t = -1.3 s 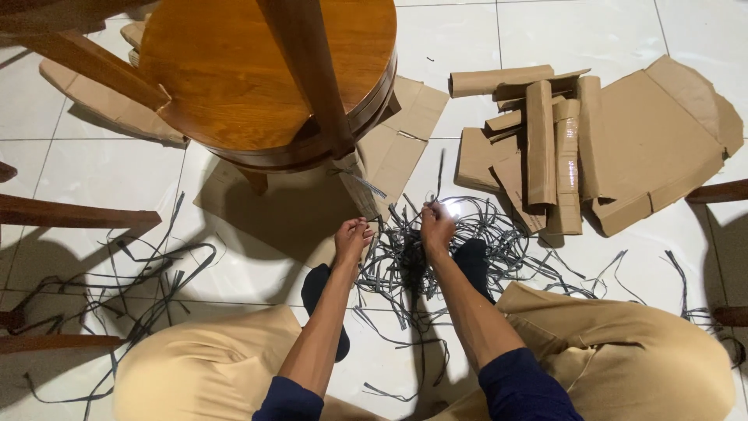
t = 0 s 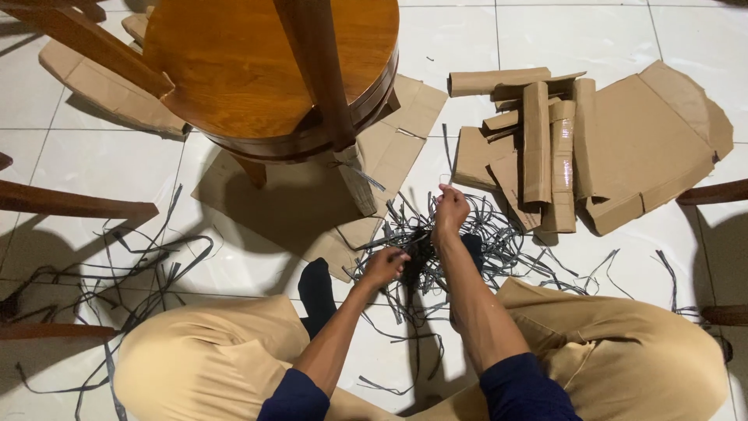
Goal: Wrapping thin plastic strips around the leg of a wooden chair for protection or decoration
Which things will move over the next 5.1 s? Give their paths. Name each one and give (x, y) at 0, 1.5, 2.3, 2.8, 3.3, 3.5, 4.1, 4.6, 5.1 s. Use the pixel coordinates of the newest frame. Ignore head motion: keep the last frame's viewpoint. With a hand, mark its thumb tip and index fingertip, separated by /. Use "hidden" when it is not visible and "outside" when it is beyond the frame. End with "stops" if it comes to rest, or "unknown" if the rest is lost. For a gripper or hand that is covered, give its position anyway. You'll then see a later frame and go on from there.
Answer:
thin dark plastic strip: (437, 210) (351, 174) (343, 194) (343, 197) (345, 198) (346, 199) (336, 194) (335, 190) (346, 188)
left hand: (404, 258)/(407, 259) (332, 182)/(336, 187) (339, 199)/(339, 197) (344, 210)/(344, 207) (347, 211)/(346, 207) (347, 210)/(347, 207) (336, 204)/(333, 204) (340, 201)/(338, 199) (329, 198)/(330, 203)
right hand: (446, 189)/(441, 186) (368, 176)/(368, 174) (358, 194)/(355, 185) (348, 191)/(346, 183) (342, 186)/(345, 178) (340, 188)/(343, 184) (333, 192)/(336, 189) (328, 198)/(326, 191) (354, 189)/(354, 187)

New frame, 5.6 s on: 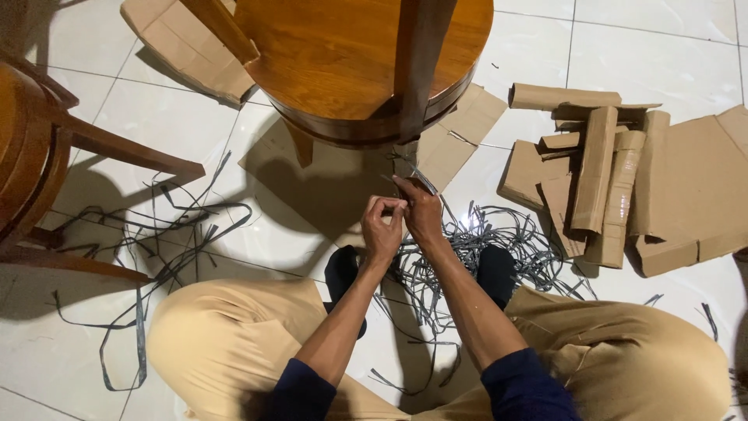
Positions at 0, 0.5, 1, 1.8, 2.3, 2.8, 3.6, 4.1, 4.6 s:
thin dark plastic strip: (396, 194) (393, 187) (401, 186) (395, 180) (398, 172) (395, 174) (398, 180) stops
left hand: (405, 203)/(401, 207) (383, 198)/(396, 176) (395, 184)/(394, 192) (376, 179)/(375, 179) (355, 161)/(360, 155) (384, 180)/(387, 182) (397, 175)/(398, 190) (401, 177)/(378, 181) (402, 177)/(389, 179)
right hand: (401, 202)/(393, 180) (395, 196)/(388, 186) (404, 196)/(400, 189) (417, 181)/(409, 183) (436, 174)/(428, 180) (413, 182)/(418, 173) (399, 184)/(394, 186) (404, 175)/(407, 178) (401, 174)/(400, 177)

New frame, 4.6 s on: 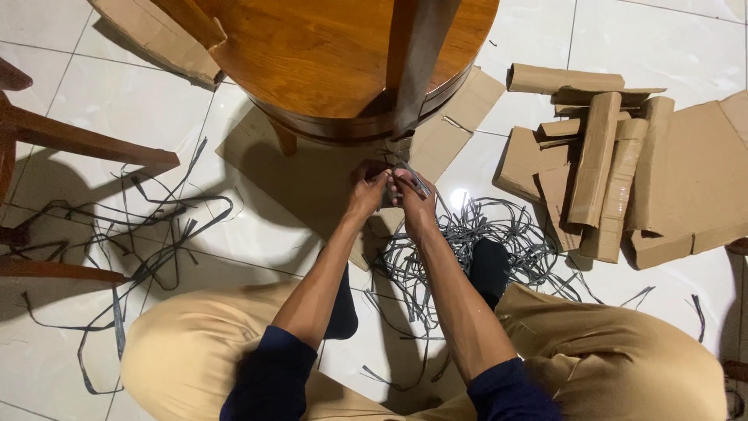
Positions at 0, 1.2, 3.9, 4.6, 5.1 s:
right hand: (396, 174)/(394, 177) (393, 181)/(390, 169) (441, 242)/(435, 244) (423, 266)/(420, 266) (440, 218)/(449, 214)

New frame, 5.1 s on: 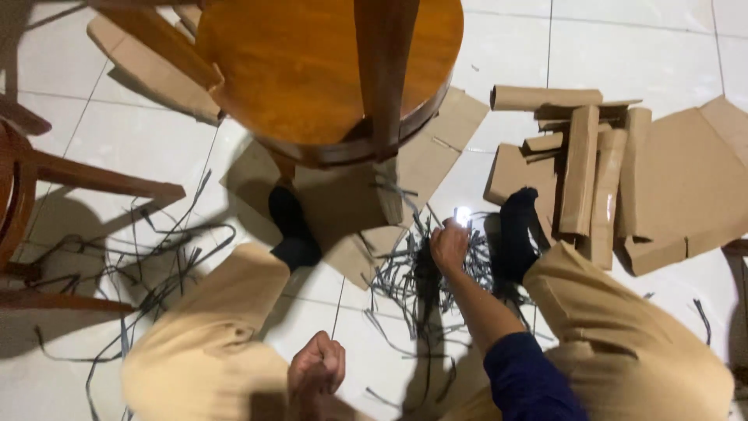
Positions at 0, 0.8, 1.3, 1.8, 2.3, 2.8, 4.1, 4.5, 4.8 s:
thin dark plastic strip: (449, 222) (483, 178) (394, 189) (390, 193) (377, 198) (375, 207) (385, 217) (390, 219) (383, 219)
left hand: (337, 362)/(330, 365) (363, 246)/(367, 255) (369, 193)/(364, 184) (357, 191)/(352, 188) (331, 196)/(344, 198) (332, 203)/(346, 206) (389, 229)/(392, 232) (390, 234)/(390, 239) (388, 229)/(388, 235)
right hand: (438, 231)/(446, 227) (478, 183)/(478, 182) (409, 180)/(407, 177) (411, 196)/(407, 194) (410, 211)/(407, 209) (398, 213)/(395, 208) (396, 218)/(393, 215) (394, 220)/(394, 211) (386, 226)/(379, 212)

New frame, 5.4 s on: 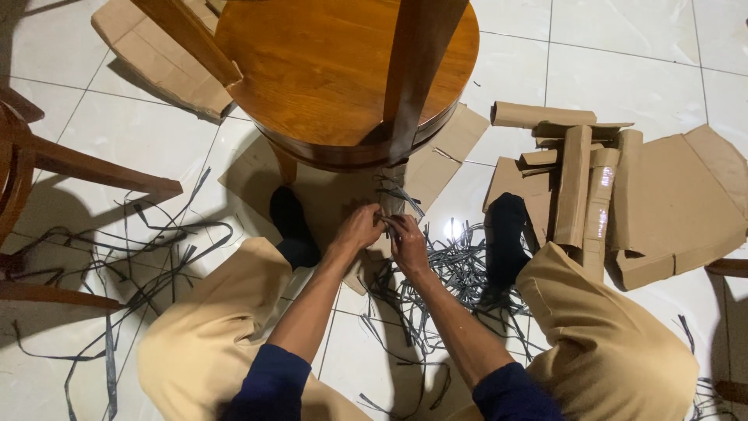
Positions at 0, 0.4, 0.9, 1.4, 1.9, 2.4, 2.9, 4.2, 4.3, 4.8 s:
thin dark plastic strip: (385, 219) (388, 220) (382, 219) (392, 206) (386, 201) stops
left hand: (378, 224)/(380, 217) (382, 222)/(378, 223) (381, 212)/(379, 219) (360, 201)/(364, 200) (363, 192)/(358, 188) (357, 188)/(359, 190) (383, 202)/(379, 201) stops
right hand: (391, 229)/(385, 222) (391, 228)/(384, 221) (387, 226)/(380, 220) (418, 207)/(414, 206) (423, 201)/(418, 207) (394, 209)/(402, 200) (396, 201)/(395, 204) (386, 207)/(384, 214) (388, 206)/(385, 213) (388, 206)/(386, 204)

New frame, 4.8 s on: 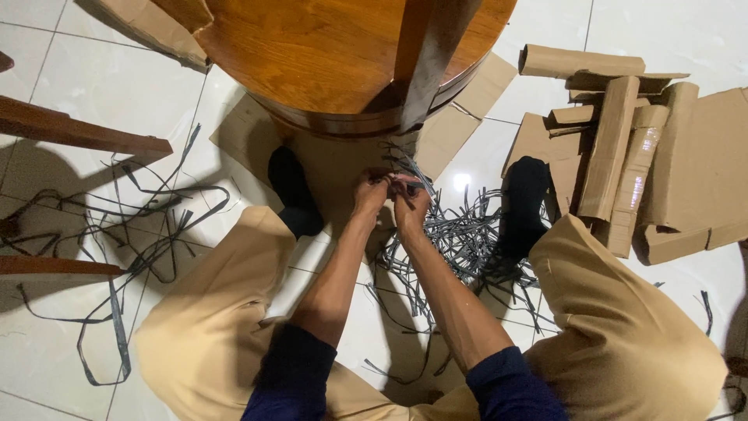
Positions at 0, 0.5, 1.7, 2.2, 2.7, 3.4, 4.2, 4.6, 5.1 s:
thin dark plastic strip: (394, 181) (393, 179) (397, 158) (397, 158) (397, 158) hidden hidden hidden hidden
thin dark plastic strip: hidden hidden (412, 215) (392, 226) (396, 221) (411, 188) (394, 191) stops
left hand: (395, 173)/(385, 175) (391, 180)/(388, 175) (387, 231)/(394, 226) (386, 245)/(386, 238) (391, 227)/(393, 224) (393, 187)/(374, 174) (373, 201)/(373, 201) (366, 195)/(373, 197) (376, 204)/(380, 204)
right hand: (399, 182)/(396, 180) (404, 175)/(398, 182) (439, 216)/(437, 215) (418, 217)/(420, 203) (400, 223)/(399, 217) (443, 184)/(441, 179) (411, 174)/(405, 178) (421, 190)/(418, 188) (408, 199)/(404, 191)

